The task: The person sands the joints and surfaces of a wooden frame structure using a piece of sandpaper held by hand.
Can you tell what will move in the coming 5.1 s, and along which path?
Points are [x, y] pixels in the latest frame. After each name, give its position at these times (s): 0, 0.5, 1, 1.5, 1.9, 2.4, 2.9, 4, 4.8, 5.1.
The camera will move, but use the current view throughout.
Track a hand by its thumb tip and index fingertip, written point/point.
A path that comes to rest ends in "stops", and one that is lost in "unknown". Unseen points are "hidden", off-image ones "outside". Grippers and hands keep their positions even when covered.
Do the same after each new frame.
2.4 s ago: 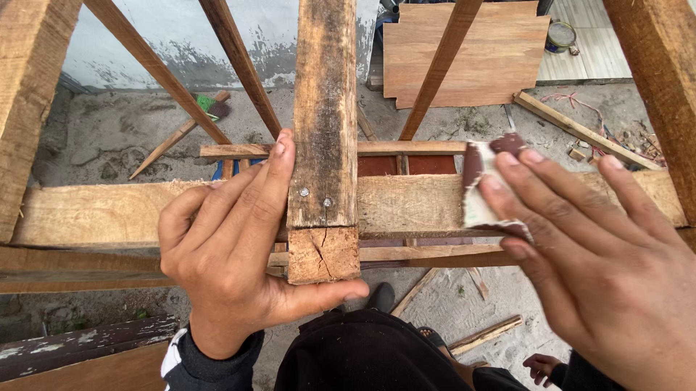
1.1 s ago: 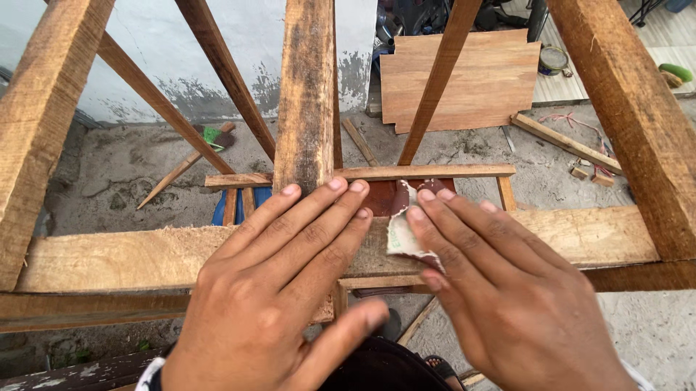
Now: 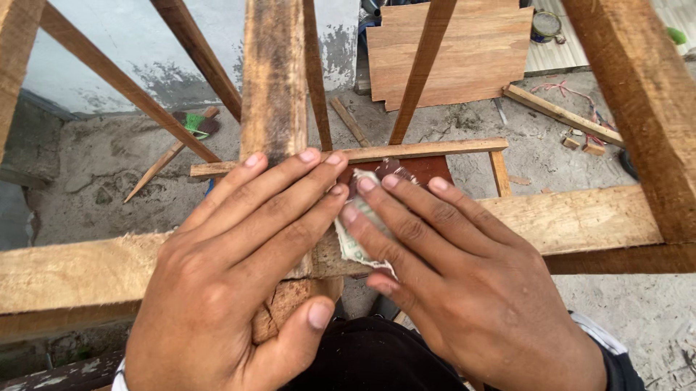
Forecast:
maroon sandpaper piece: [375, 212] [387, 222] [399, 223] [377, 219] [557, 205] [597, 243] [454, 247] [428, 194] [420, 224] [417, 212]
left hand: [325, 294]/[340, 193] [329, 294]/[344, 196] [334, 299]/[348, 197] [336, 290]/[346, 194] [356, 328]/[336, 228] [352, 308]/[351, 232] [357, 294]/[352, 226] [364, 276]/[348, 207] [355, 287]/[350, 221] [376, 287]/[358, 229]
right hand: [381, 288]/[363, 215] [379, 300]/[362, 227] [395, 302]/[379, 229] [390, 293]/[381, 219] [527, 245]/[536, 195] outside/[613, 190] [442, 300]/[441, 242] [399, 278]/[387, 203] [404, 298]/[392, 232] [387, 292]/[385, 218]

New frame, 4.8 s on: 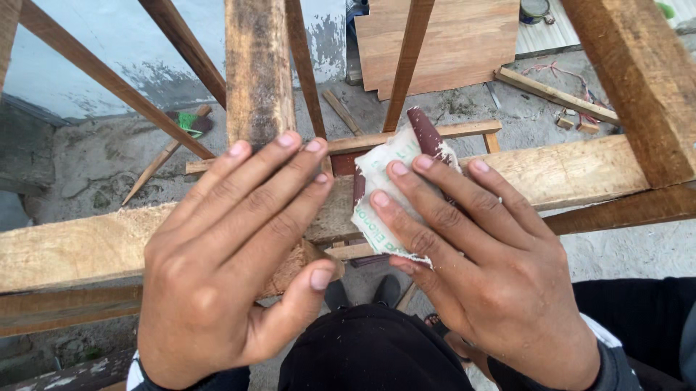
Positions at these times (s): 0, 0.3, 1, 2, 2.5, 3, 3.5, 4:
maroon sandpaper piece: [400, 185] [396, 172] [394, 180] [401, 170] [438, 162] [517, 149] [442, 147] [469, 158]
left hand: [333, 250]/[326, 183] [354, 248]/[334, 190] [325, 293]/[327, 176] [345, 266]/[329, 188] [358, 257]/[342, 189] [354, 252]/[340, 193] [357, 253]/[346, 226] [348, 240]/[344, 221]
right hand: [387, 261]/[372, 194] [369, 255]/[363, 179] [376, 257]/[358, 192] [373, 237]/[378, 179] [420, 238]/[420, 172] [466, 202]/[479, 143] [399, 227]/[405, 166] [436, 225]/[453, 160]

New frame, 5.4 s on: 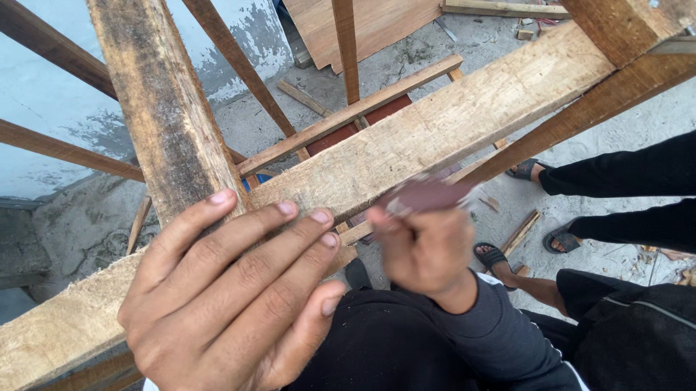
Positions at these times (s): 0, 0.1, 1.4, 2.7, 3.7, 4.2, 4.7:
maroon sandpaper piece: [424, 197] [408, 212] [403, 213] [385, 199] [347, 180] [553, 176] [394, 199]
left hand: [345, 268]/[332, 249] [337, 276]/[328, 252] [333, 329]/[326, 279] [248, 340]/[258, 302] [316, 299]/[309, 262] [347, 306]/[349, 274] [332, 287]/[324, 277]
right hand: [375, 215]/[385, 212] [370, 221]/[377, 221] [362, 258]/[370, 258] [382, 277]/[350, 196] [342, 249]/[328, 179] [513, 201]/[529, 155] [364, 213]/[391, 207]

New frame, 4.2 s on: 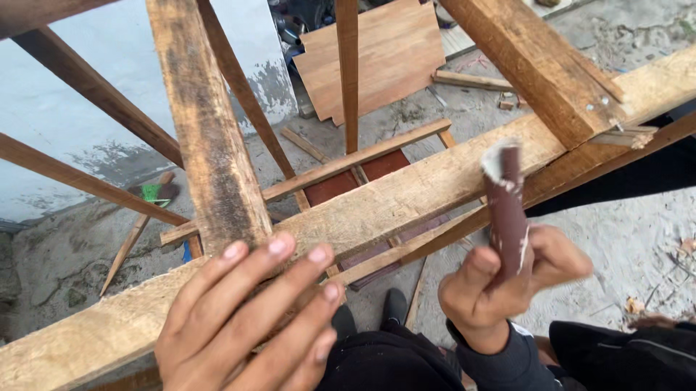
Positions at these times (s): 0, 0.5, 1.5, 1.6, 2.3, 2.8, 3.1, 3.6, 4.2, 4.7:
maroon sandpaper piece: [507, 209] [376, 225] [356, 251] [354, 265] [126, 220] hidden hidden hidden hidden hidden
wooden frame structure: [353, 217] [353, 217] [353, 217] [353, 217] [353, 217] [353, 217] [266, 255] [164, 285] [178, 240] [190, 262]
left hand: [333, 321]/[335, 292] [321, 303]/[313, 294] [193, 241]/[147, 196] [201, 258]/[164, 211] [4, 326]/outside outside outside [60, 123]/[26, 66] [68, 59]/[79, 57] [129, 149]/[149, 140]
right hand: [474, 229]/[489, 190] [350, 238]/[373, 233] [315, 280]/[336, 231] [309, 276]/[360, 221] [135, 285]/[167, 236] [239, 373]/[245, 345] outside outside outside outside

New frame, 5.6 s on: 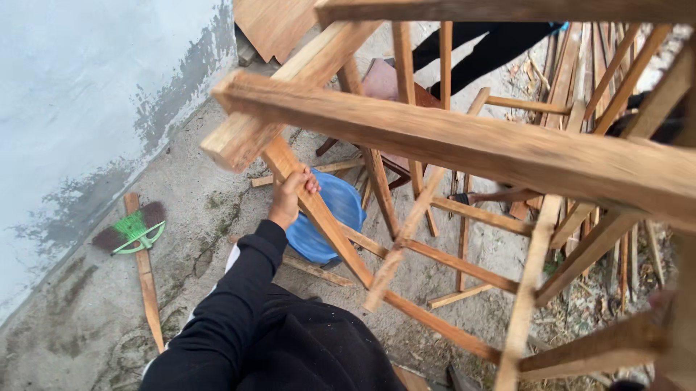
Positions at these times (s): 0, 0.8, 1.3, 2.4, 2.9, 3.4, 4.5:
maroon sandpaper piece: hidden [392, 156] hidden [393, 249] [392, 251] [430, 250] [364, 249]
wooden frame structure: [457, 152] [426, 160] [395, 164] [391, 178] [359, 167] [332, 159] [332, 159]
left hand: [304, 174]/[305, 177] [258, 212]/[274, 213] [284, 215]/[302, 214] [298, 200]/[309, 204] [250, 188]/[264, 185] [233, 197]/[256, 187] [297, 208]/[292, 210]
right hand: [638, 262]/[659, 257] [343, 186]/[369, 160] [269, 231]/[286, 203] [400, 237]/[388, 241] [406, 239]/[402, 247] [429, 245]/[432, 242] [337, 249]/[357, 222]

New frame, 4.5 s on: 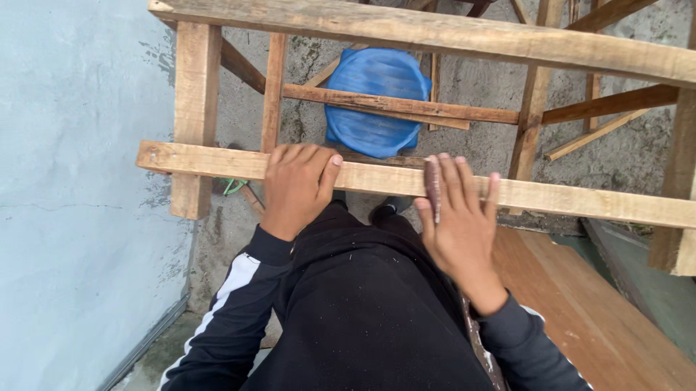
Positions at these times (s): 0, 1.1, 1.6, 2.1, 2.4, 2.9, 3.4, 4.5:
maroon sandpaper piece: [436, 187] [585, 207] [528, 169] [589, 176] [616, 178] outside [694, 179] [675, 96]
left hand: [336, 157]/[333, 158] [364, 174]/[359, 156] [430, 170]/[426, 145] [462, 163]/[450, 157] [508, 170]/[497, 153] [641, 198]/[626, 166] [675, 175]/[641, 176] [690, 127]/[652, 121]
right hand: [399, 195]/[418, 152] [553, 198]/[571, 175] [499, 171]/[518, 140] [567, 176]/[578, 150] [595, 182]/[607, 153] [687, 190]/[691, 155] [692, 190]/[672, 160] [677, 125]/[641, 105]

